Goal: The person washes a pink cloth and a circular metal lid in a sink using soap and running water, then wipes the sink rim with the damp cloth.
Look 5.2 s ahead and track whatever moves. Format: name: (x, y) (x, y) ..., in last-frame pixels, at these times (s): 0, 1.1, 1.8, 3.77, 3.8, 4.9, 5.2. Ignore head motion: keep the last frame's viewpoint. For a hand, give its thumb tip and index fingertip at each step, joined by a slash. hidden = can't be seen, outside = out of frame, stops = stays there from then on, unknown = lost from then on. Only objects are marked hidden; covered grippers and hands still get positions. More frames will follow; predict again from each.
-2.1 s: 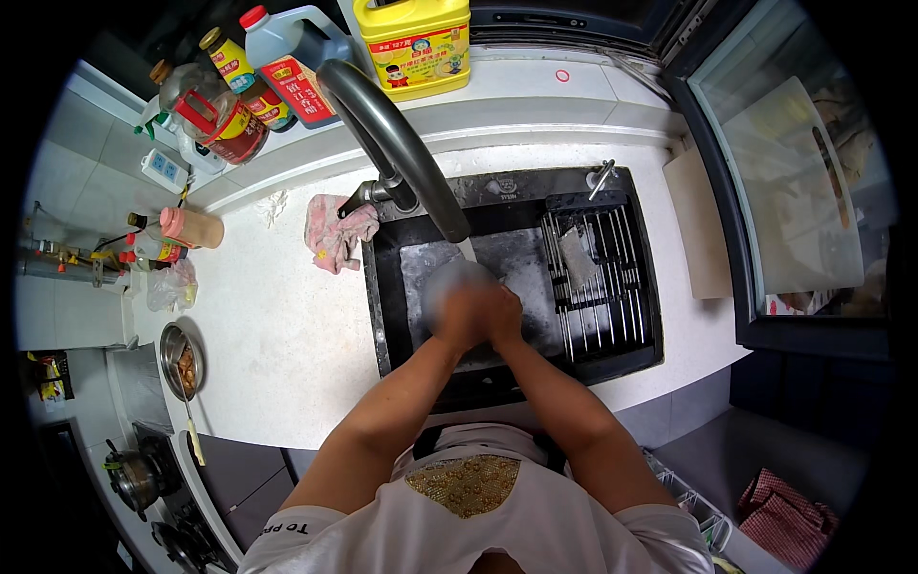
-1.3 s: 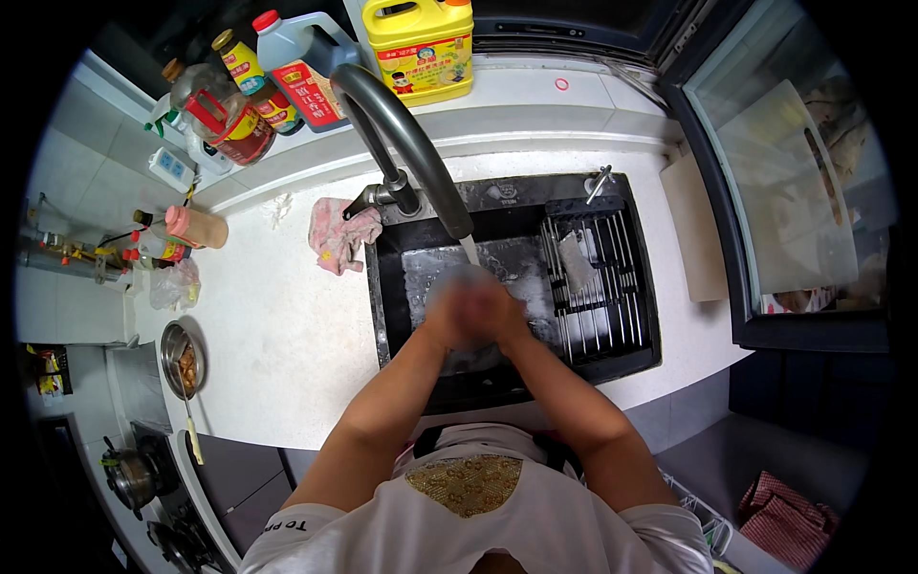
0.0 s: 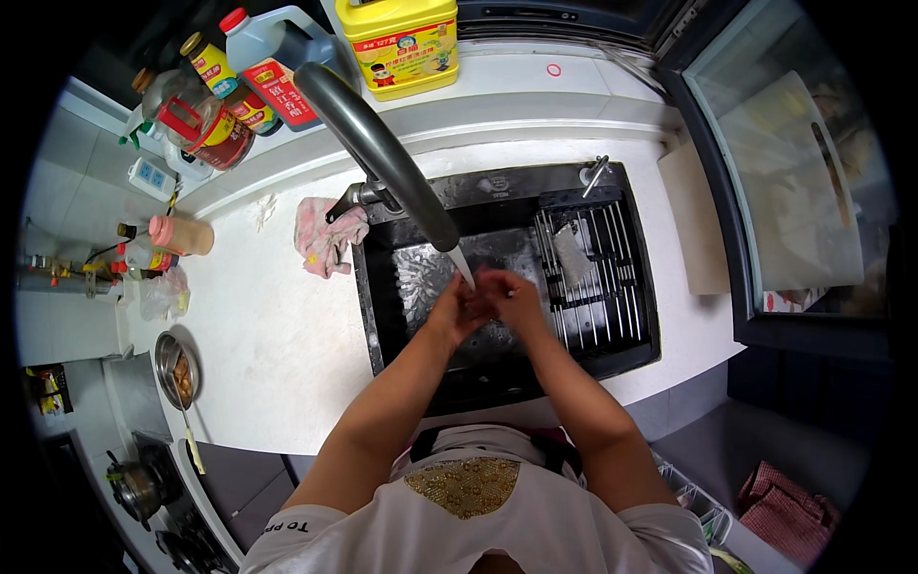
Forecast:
dark pink cloth: (478, 300) (468, 320) (470, 312) (475, 304) (475, 303) (458, 310) (474, 305)
right hand: (487, 295)/(481, 280) (473, 297)/(473, 283) (465, 288)/(471, 296) (494, 267)/(491, 262) (494, 266)/(490, 262) (463, 293)/(457, 285) (480, 284)/(469, 287)

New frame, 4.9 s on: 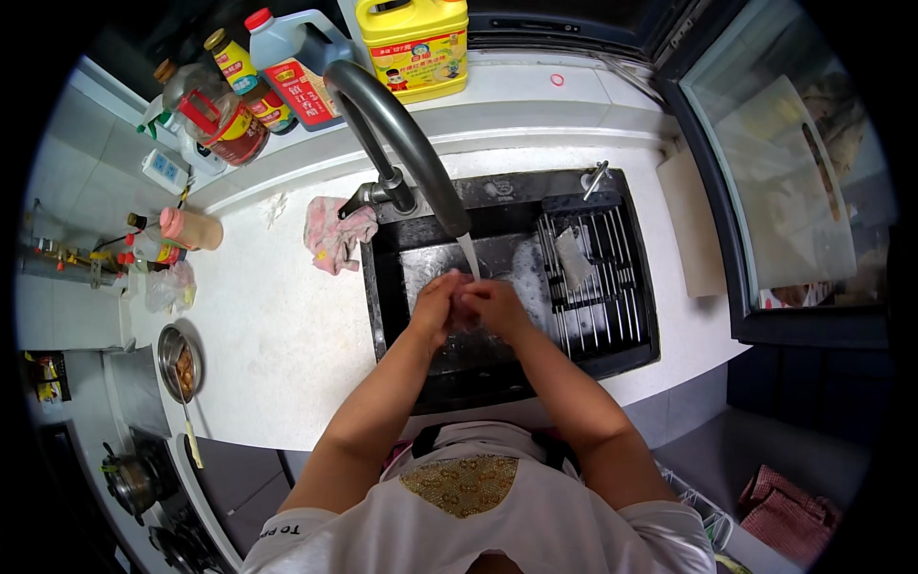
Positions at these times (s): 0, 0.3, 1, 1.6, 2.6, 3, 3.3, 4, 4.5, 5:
dark pink cloth: (463, 307) (479, 304) (472, 307) (480, 307) (496, 292) (463, 292) (477, 295) (460, 302) (477, 305) (480, 308)
left hand: (456, 271)/(469, 280) (453, 274)/(476, 275) (462, 282)/(477, 286) (479, 293)/(480, 290) (486, 281)/(499, 265) (437, 291)/(452, 278) (461, 276)/(475, 279) (447, 281)/(464, 283) (467, 273)/(480, 281) (485, 293)/(488, 295)
right hand: (469, 290)/(463, 283) (485, 284)/(474, 287) (486, 286)/(487, 279) (484, 284)/(483, 289) (516, 275)/(514, 274) (478, 273)/(482, 266) (496, 268)/(497, 266) (466, 286)/(470, 270) (476, 282)/(482, 288) (479, 284)/(481, 294)

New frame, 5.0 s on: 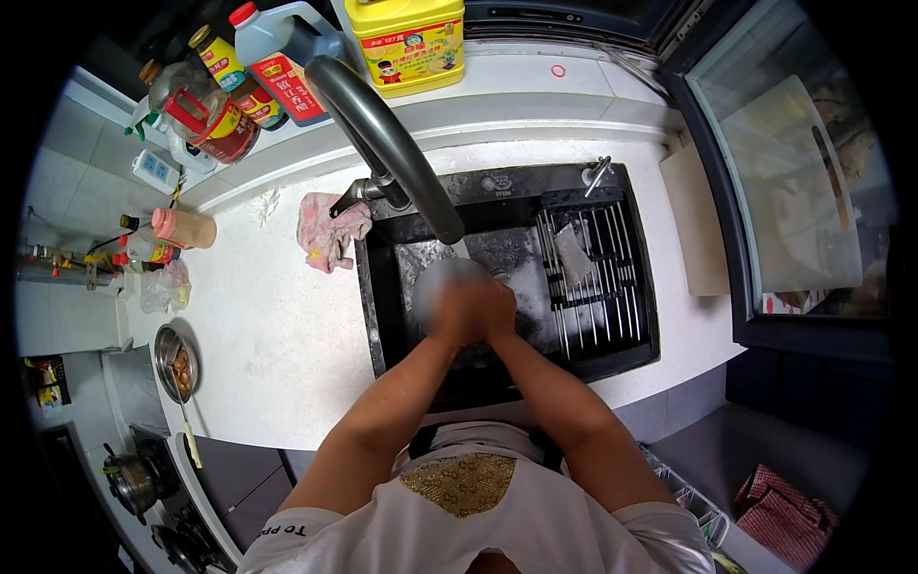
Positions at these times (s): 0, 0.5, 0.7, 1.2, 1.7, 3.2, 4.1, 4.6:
dark pink cloth: (476, 307) (458, 299) (455, 303) (460, 303) (487, 284) (477, 303) (470, 297) (487, 299)
left hand: (481, 291)/(485, 293) (402, 235)/(368, 242) (354, 193)/(330, 205) (416, 272)/(412, 274) (473, 261)/(479, 264) (472, 278)/(473, 289) (457, 274)/(471, 279) (480, 280)/(477, 262)
right hand: (476, 282)/(478, 292) (467, 278)/(469, 278) (459, 281)/(464, 281) (465, 281)/(470, 275) (502, 269)/(500, 266) (483, 280)/(476, 287) (479, 275)/(490, 267) (493, 272)/(491, 268)

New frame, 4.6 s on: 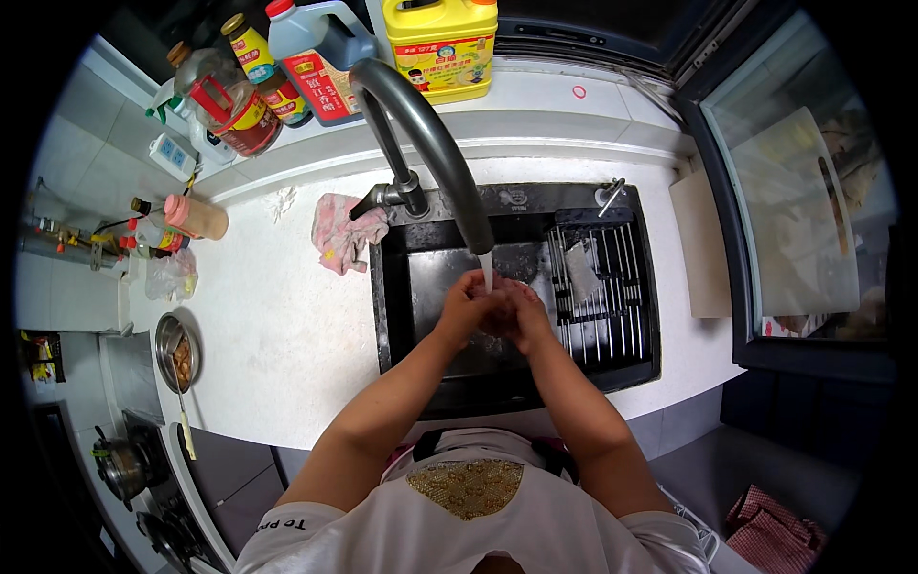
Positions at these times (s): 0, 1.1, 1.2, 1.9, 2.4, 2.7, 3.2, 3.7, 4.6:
dark pink cloth: (498, 310) (486, 316) (486, 316) (477, 326) (493, 277) (493, 273) (490, 310) (480, 301) (486, 314)
left hand: (492, 291)/(490, 273) (480, 291)/(487, 299) (482, 292)/(488, 300) (473, 293)/(467, 269) (479, 310)/(464, 273) (464, 265)/(488, 273) (477, 286)/(498, 287) (463, 269)/(480, 273) (483, 289)/(488, 298)
right hand: (505, 284)/(503, 280) (495, 287)/(485, 299) (494, 289)/(486, 300) (491, 300)/(491, 291) (516, 266)/(511, 253) (513, 264)/(506, 249) (507, 277)/(489, 281) (490, 277)/(490, 273) (492, 286)/(484, 297)

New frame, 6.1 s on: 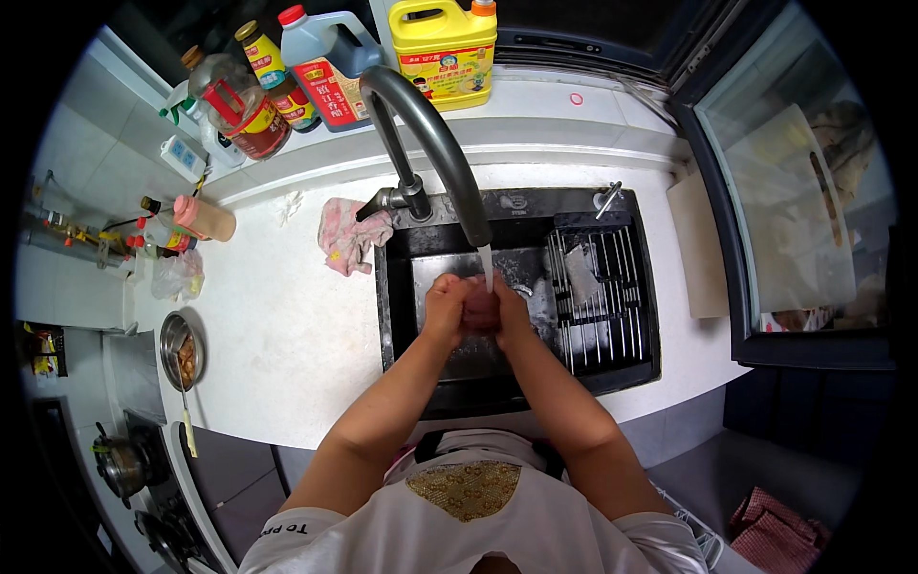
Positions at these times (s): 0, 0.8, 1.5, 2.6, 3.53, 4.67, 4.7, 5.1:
left hand: (470, 280)/(464, 284) (465, 275)/(483, 287) (480, 285)/(488, 291) (467, 292)/(464, 286) (483, 290)/(484, 276) (479, 285)/(489, 289) (479, 286)/(489, 290) (480, 291)/(484, 298)
right hand: (490, 274)/(480, 284) (485, 287)/(488, 293) (491, 289)/(488, 300) (506, 277)/(496, 274) (508, 272)/(497, 274) (490, 289)/(493, 302) stops

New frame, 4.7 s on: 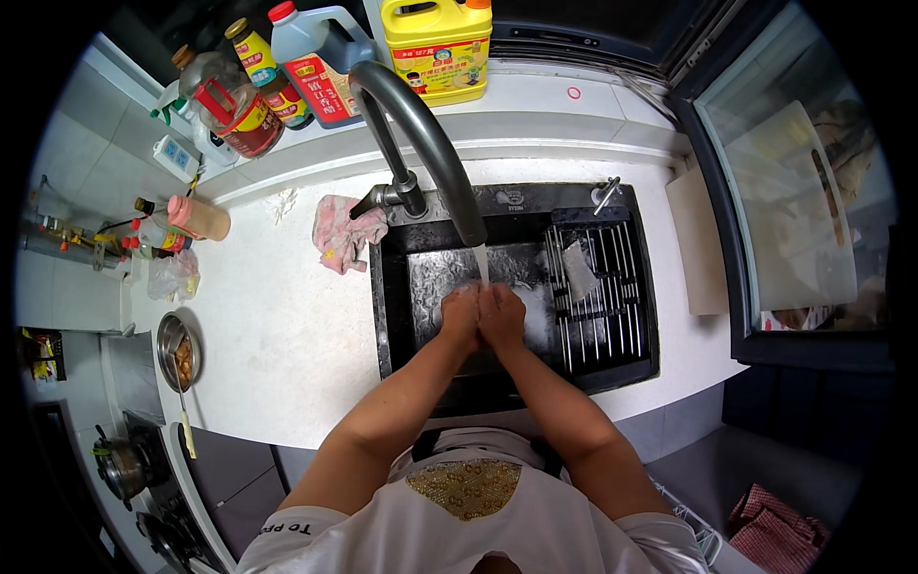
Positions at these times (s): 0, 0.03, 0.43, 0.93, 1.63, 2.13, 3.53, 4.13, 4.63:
dark pink cloth: (480, 314) (480, 314) (481, 317) (480, 303) (483, 307) (478, 303) (481, 309) (479, 294) (483, 298)
left hand: (474, 283)/(485, 287) (475, 284)/(485, 287) (476, 288)/(480, 295) (467, 315)/(459, 291) (468, 287)/(478, 279) (462, 287)/(482, 287) (474, 281)/(486, 288) (462, 273)/(462, 274) (467, 280)/(481, 278)
right hand: (486, 286)/(489, 300) (486, 286)/(489, 300) (484, 290)/(484, 301) (494, 279)/(491, 281) (487, 303)/(487, 291) (501, 264)/(492, 265) (487, 281)/(482, 293) (502, 277)/(496, 276) (499, 283)/(504, 268)

